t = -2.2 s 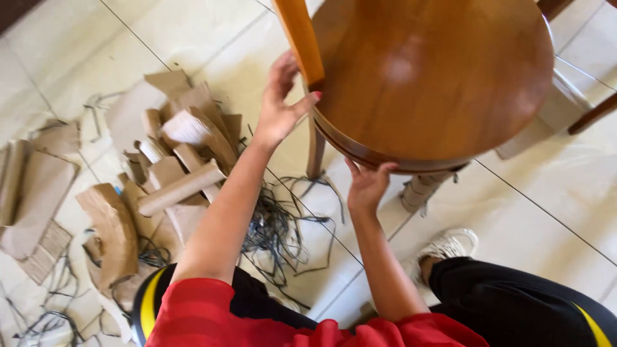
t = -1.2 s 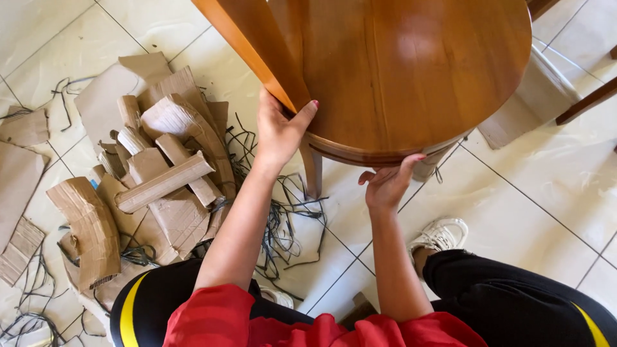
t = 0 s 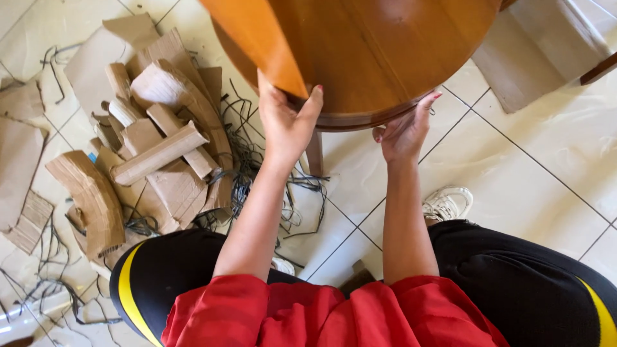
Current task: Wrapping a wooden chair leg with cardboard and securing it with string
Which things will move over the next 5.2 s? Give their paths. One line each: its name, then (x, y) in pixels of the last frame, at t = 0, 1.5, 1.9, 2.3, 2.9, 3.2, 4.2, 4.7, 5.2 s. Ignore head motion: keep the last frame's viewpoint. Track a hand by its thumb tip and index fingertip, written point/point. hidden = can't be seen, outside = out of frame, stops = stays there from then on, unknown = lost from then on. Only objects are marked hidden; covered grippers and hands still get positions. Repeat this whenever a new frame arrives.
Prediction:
round-seat wooden chair: (362, 43) (334, 26) stops
narrow folded brown cardboard strip: hidden (178, 141) (175, 139) (177, 151) (245, 165) (260, 174) (208, 185) stops
wide creased cardboard sheet: (178, 101) (178, 101) (178, 101) (178, 101) (178, 101) (178, 101) (204, 141) (224, 148) (241, 155)
left hand: (316, 91)/(290, 62) (229, 174)/(212, 170) (220, 174)/(215, 172) (228, 174)/(228, 181) (271, 185)/(262, 178) (271, 195)/(267, 196) (252, 187)/(255, 188) (271, 200)/(280, 199) (205, 201)/(208, 195)
right hand: (442, 98)/(400, 91) (312, 205)/(313, 204) (315, 207)/(315, 207) (320, 208)/(320, 208) (322, 210)/(322, 210) (321, 211)/(321, 212) (312, 210)/(312, 211) (287, 179)/(299, 168) (312, 184)/(314, 173)

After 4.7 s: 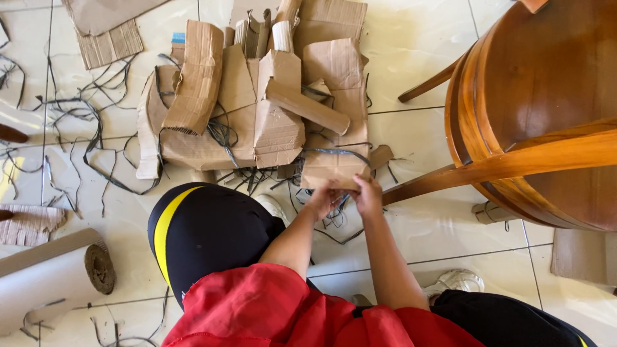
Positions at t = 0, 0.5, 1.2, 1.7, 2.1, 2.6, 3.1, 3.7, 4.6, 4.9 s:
white corrugated cardboard sleeve: hidden hidden (321, 130) (329, 120) (336, 114) (333, 124) (342, 132) (346, 135) (430, 224) (429, 231)
rolled brown cardboard tube: (307, 107) (307, 107) (307, 107) (321, 116) (348, 127) (372, 148) hidden hidden (456, 213) (456, 213)
wide creased cardboard sheet: (337, 111) (339, 125) (335, 144) (352, 133) (325, 106) stops
folded tapered cardboard piece: (279, 114) (268, 100) (264, 111) stops
left hand: (335, 180)/(338, 184) (283, 137)/(284, 134) (294, 132)/(284, 154) (301, 122)/(311, 135) (323, 129)/(333, 136) (334, 125)/(341, 132) (346, 130)/(354, 137) (316, 129)/(333, 137) (413, 233)/(431, 210) (418, 248)/(433, 219)
right hand: (357, 173)/(367, 172) (367, 192)/(372, 184) (365, 214)/(368, 207) (371, 210)/(373, 203) (351, 174)/(351, 173) (374, 157)/(374, 160) (346, 173)/(363, 145) (410, 142)/(411, 131) (485, 230)/(472, 217) (478, 232)/(463, 220)

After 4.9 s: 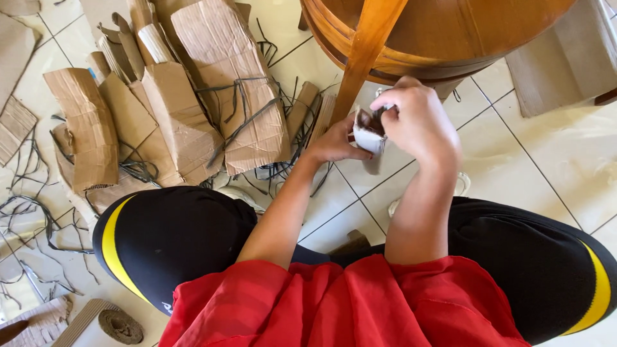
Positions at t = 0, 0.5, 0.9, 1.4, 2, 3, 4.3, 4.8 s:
white corrugated cardboard sleeve: (370, 138) (365, 129) (368, 128) (338, 122) (351, 106) (346, 112) (355, 117) (355, 117)
left hand: (370, 159)/(373, 125) (358, 144)/(351, 128) (358, 137)/(348, 129) (323, 128)/(318, 120) (342, 117)/(331, 92) (329, 117)/(336, 105) (311, 180)/(317, 174) (308, 178)/(305, 162)
right hand: (390, 114)/(373, 111) (386, 130)/(395, 106) (399, 126)/(403, 122) (374, 123)/(375, 120) (387, 138)/(387, 99) (326, 115)/(345, 101) (343, 163)/(359, 147) (333, 200)/(334, 194)

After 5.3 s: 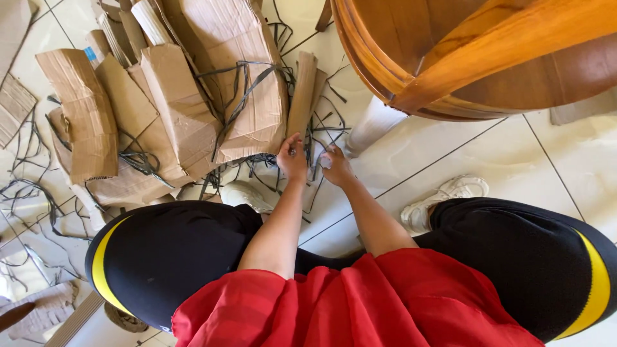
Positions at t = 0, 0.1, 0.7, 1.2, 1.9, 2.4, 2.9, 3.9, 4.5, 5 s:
white corrugated cardboard sleeve: (374, 125) (374, 125) (374, 125) (374, 125) (374, 125) (374, 125) (374, 125) (379, 130) (404, 111) (403, 128)
dark grey tying string: (316, 140) (316, 139) (336, 152) (376, 139) (384, 151) (392, 165) (388, 151) (405, 148) (399, 134) (382, 133)
left hand: (298, 144)/(297, 136) (298, 147)/(298, 137) (307, 158)/(309, 145) (330, 155)/(326, 143) (390, 182)/(387, 173) (381, 187)/(384, 161) (366, 148)/(373, 153) (366, 131)/(354, 112) (384, 120)/(366, 96) (373, 116)/(359, 94)
right hand: (325, 171)/(323, 157) (326, 174)/(324, 155) (346, 174)/(351, 173) (443, 106)/(440, 122) (435, 121)/(424, 130) (427, 132)/(422, 139) (393, 126)/(392, 117) (427, 110)/(430, 112) (400, 107)/(400, 104) (367, 128)/(382, 96)

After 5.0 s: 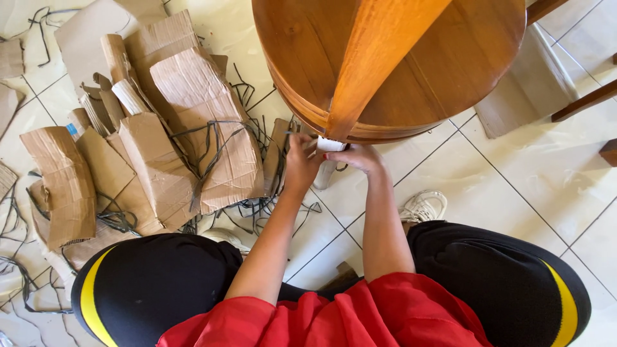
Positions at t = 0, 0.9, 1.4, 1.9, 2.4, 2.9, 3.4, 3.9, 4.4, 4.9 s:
white corrugated cardboard sleeve: (329, 154) (322, 166) stops
dark grey tying string: (339, 166) (340, 157) (348, 154) (329, 150) (326, 150) (314, 151) (318, 149) (326, 168) (322, 156) (311, 163)
left hand: (325, 153)/(311, 136) (334, 173)/(336, 171) (330, 166)/(348, 160) (335, 166)/(337, 168) (330, 168)/(333, 165) (323, 149)/(318, 140) (323, 148)/(314, 134) (329, 171)/(327, 172) (271, 141)/(277, 144) (263, 130)/(266, 132)
right hand: (327, 164)/(337, 137) (333, 161)/(348, 144) (352, 167)/(357, 179) (355, 157)/(333, 143) (342, 169)/(335, 164) (335, 169)/(324, 165) (334, 172)/(325, 169) (336, 181)/(333, 179) (345, 169)/(338, 162) (296, 195)/(296, 200)

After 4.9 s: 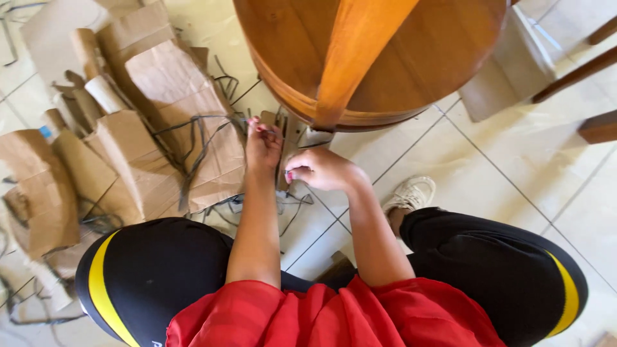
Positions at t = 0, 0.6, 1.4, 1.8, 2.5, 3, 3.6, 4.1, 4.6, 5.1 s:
dark grey tying string: (304, 147) (324, 146) (308, 132) (295, 135) (314, 133) (309, 134) (318, 130) (307, 131) (280, 143) (312, 131)
left hand: (250, 119)/(254, 120) (283, 131)/(289, 122) (312, 135)/(313, 132) (311, 138)/(303, 145) (312, 138)/(310, 132) (303, 123)/(303, 123) (308, 112)/(307, 114) (312, 130)/(309, 128) (313, 137)/(310, 140) (315, 133)/(313, 132)
right hand: (294, 176)/(294, 181) (349, 159)/(350, 163) (293, 169)/(297, 177) (281, 150)/(276, 140) (322, 139)/(317, 138) (312, 143)/(309, 143) (323, 139)/(321, 147) (301, 143)/(302, 152) (287, 141)/(287, 148) (312, 142)/(309, 139)

